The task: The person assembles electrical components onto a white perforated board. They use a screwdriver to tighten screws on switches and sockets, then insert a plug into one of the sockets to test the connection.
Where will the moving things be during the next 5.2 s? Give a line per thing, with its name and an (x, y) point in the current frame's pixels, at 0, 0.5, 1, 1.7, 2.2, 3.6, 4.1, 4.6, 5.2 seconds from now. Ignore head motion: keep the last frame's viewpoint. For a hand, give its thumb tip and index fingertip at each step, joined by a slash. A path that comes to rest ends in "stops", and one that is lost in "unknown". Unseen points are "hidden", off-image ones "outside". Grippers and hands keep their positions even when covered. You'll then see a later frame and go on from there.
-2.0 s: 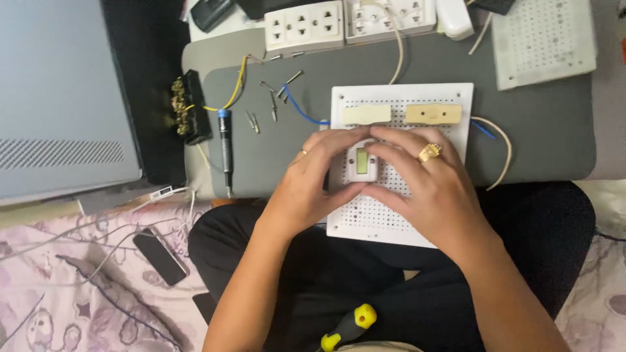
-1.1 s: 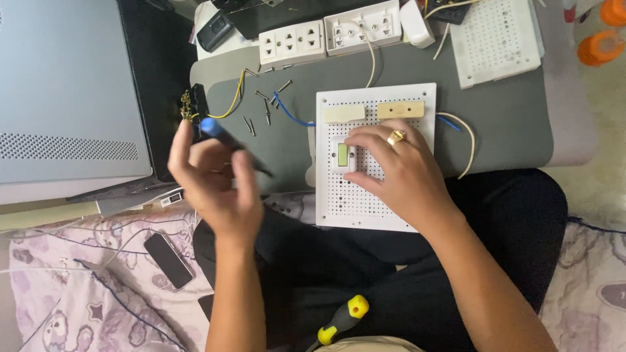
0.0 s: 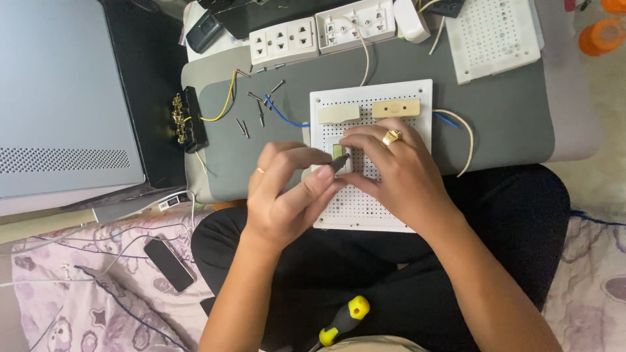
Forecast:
blue-capped precision screwdriver: (332, 166) (340, 161) (340, 162) (347, 165) hidden (345, 172) (343, 167) (342, 161) (341, 162)
left hand: (338, 180)/(325, 168) (338, 173)/(335, 160) (337, 166)/(332, 166) (345, 170)/(333, 161) (349, 162)/(352, 149) (341, 170)/(346, 160) (345, 163)/(361, 145) (333, 159)/(346, 141) (353, 162)/(349, 134)

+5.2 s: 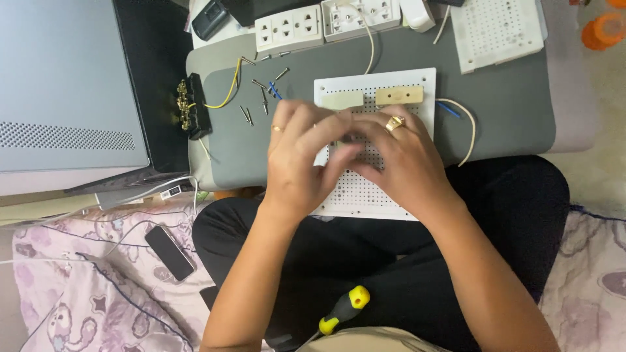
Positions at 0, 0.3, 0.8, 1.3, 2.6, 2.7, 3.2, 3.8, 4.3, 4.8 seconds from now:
blue-capped precision screwdriver: (345, 137) hidden hidden hidden (222, 143) (221, 147) (225, 152) (230, 157) stops
white perforated mounting board: (373, 145) (373, 145) (373, 145) (373, 145) (373, 145) (373, 145) (373, 145) (373, 145) (373, 150) (365, 166)
white switch with yellowish rocker and wires: (417, 14) (417, 14) (417, 14) (417, 14) (417, 14) (417, 14) (417, 14) (425, 7) (335, 140) (272, 192)
left hand: (356, 141)/(353, 112) (350, 132)/(353, 104) (342, 141)/(352, 118) (340, 141)/(363, 129) (228, 139)/(213, 117) (228, 145)/(214, 125) (249, 138)/(246, 121) (423, 32)/outside (347, 151)/(329, 91) (285, 190)/(276, 151)
right hand: (349, 163)/(348, 129) (349, 163)/(348, 129) (349, 163)/(348, 126) (350, 161)/(352, 128) (348, 165)/(343, 124) (348, 165)/(342, 126) (351, 167)/(346, 128) (473, 115)/(466, 114) (428, 183)/(445, 160) (399, 214)/(429, 159)

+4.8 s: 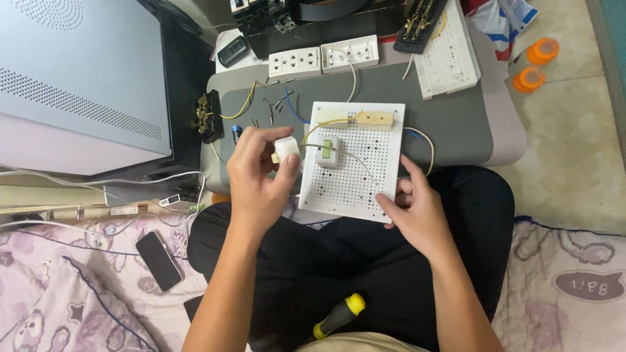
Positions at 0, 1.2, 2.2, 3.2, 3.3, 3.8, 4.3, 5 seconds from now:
white perforated mounting board: (352, 162) (362, 155) (362, 155) (354, 159) (354, 157) (355, 156) (355, 161) (355, 164)
white switch with yellowish rocker and wires: (286, 151) (360, 125) (334, 111) (332, 134) (348, 135) (378, 132) (377, 144) (382, 142)
left hand: (295, 151)/(288, 129) (361, 137)/(357, 96) (342, 123)/(339, 85) (338, 150)/(348, 124) (355, 153)/(362, 125) (351, 156)/(368, 137) (322, 180)/(326, 173) (352, 146)/(353, 142)
right hand: (379, 198)/(402, 158) (379, 148)/(374, 148) (376, 124)/(373, 123) (376, 177)/(396, 125) (375, 170)/(391, 128) (357, 174)/(378, 116) (381, 157)/(388, 134) (383, 159)/(401, 148)

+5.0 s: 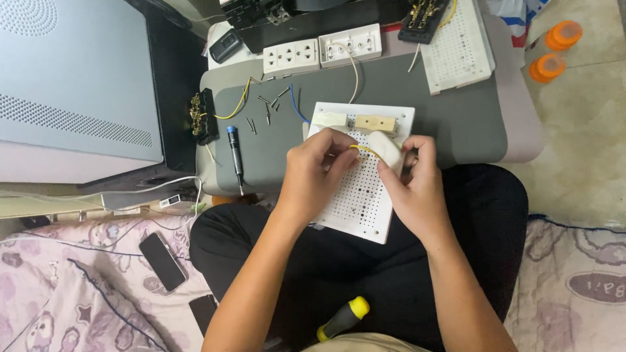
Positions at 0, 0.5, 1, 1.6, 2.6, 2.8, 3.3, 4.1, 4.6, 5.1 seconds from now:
white perforated mounting board: (356, 171) (357, 172) (356, 172) (341, 166) stops
white switch with yellowish rocker and wires: (384, 149) (381, 153) (373, 150) (350, 147) (346, 146) (345, 144) (336, 139) (348, 147) stops
left hand: (352, 152)/(353, 148) (355, 154)/(359, 154) (351, 160)/(347, 163) (369, 162)/(343, 127) (354, 167)/(343, 139) (351, 162)/(342, 134) (341, 156)/(332, 129) (352, 166)/(349, 137) (347, 162)/(345, 130) (347, 167)/(345, 138)
right hand: (386, 164)/(405, 151) (380, 173)/(403, 153) (387, 161)/(398, 152) (390, 144)/(380, 138) (372, 156)/(364, 123) (374, 162)/(369, 124) (378, 162)/(368, 123) (398, 166)/(374, 133) (395, 154)/(390, 108) (368, 154)/(378, 99)

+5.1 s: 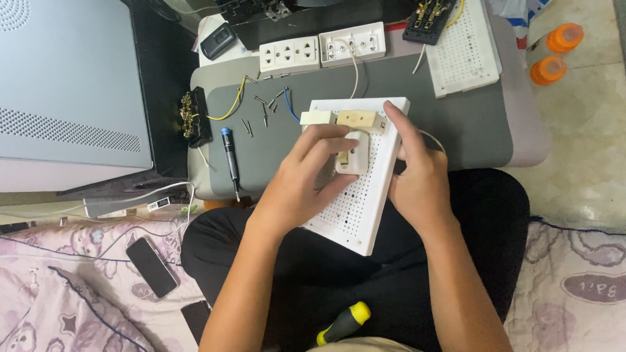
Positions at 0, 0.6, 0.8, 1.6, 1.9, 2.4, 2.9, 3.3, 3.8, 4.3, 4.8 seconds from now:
white perforated mounting board: (352, 176) (346, 164) (343, 157) (350, 147) (350, 149) (350, 147) (350, 149) (350, 142) (336, 135) (327, 130) (318, 132)
white switch with yellowish rocker and wires: (351, 154) (360, 155) (357, 151) (365, 156) (366, 156) (367, 157) (366, 158) (365, 154) (349, 146) (337, 147) (327, 151)
left hand: (353, 176)/(352, 146) (358, 175)/(361, 157) (348, 166)/(346, 132) (355, 162)/(357, 133) (356, 161)/(355, 132) (353, 155)/(353, 132) (351, 153)/(350, 130) (347, 147)/(352, 129) (339, 157)/(332, 128) (333, 151)/(303, 128) (329, 157)/(301, 134)
right hand: (373, 161)/(386, 105) (381, 156)/(382, 113) (377, 141)/(392, 120) (362, 178)/(372, 140) (365, 182)/(376, 145) (366, 183)/(380, 150) (369, 188)/(384, 154) (368, 179)/(381, 145) (351, 162)/(358, 123) (352, 168)/(346, 118) (335, 170)/(333, 125)

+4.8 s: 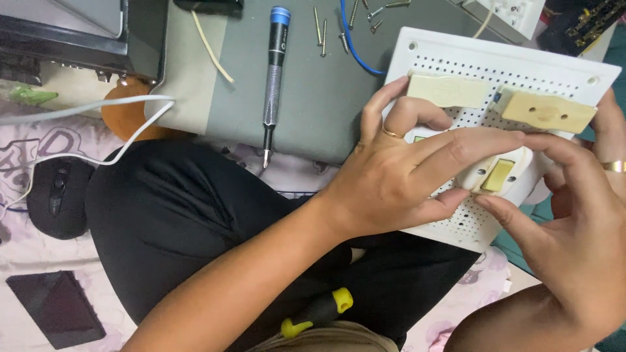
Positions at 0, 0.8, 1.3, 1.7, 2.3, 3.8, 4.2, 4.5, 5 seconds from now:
white perforated mounting board: (486, 134) (485, 134) (470, 133) (457, 131) (461, 133) (473, 153) (492, 172) outside outside
white switch with yellowish rocker and wires: (497, 173) (494, 172) (485, 169) (480, 164) (481, 165) (493, 176) (505, 188) outside outside
left hand: (465, 169)/(509, 143) (459, 165)/(509, 143) (446, 164)/(506, 139) (444, 152)/(501, 130) (447, 158)/(500, 131) (461, 184)/(512, 155) (464, 152)/(450, 76) outside unknown
right hand: (481, 198)/(521, 140) (478, 195)/(513, 140) (468, 188)/(501, 142) (460, 180)/(485, 141) (459, 183)/(488, 142) (474, 188)/(516, 149) (487, 200)/(532, 167) (602, 272)/outside outside

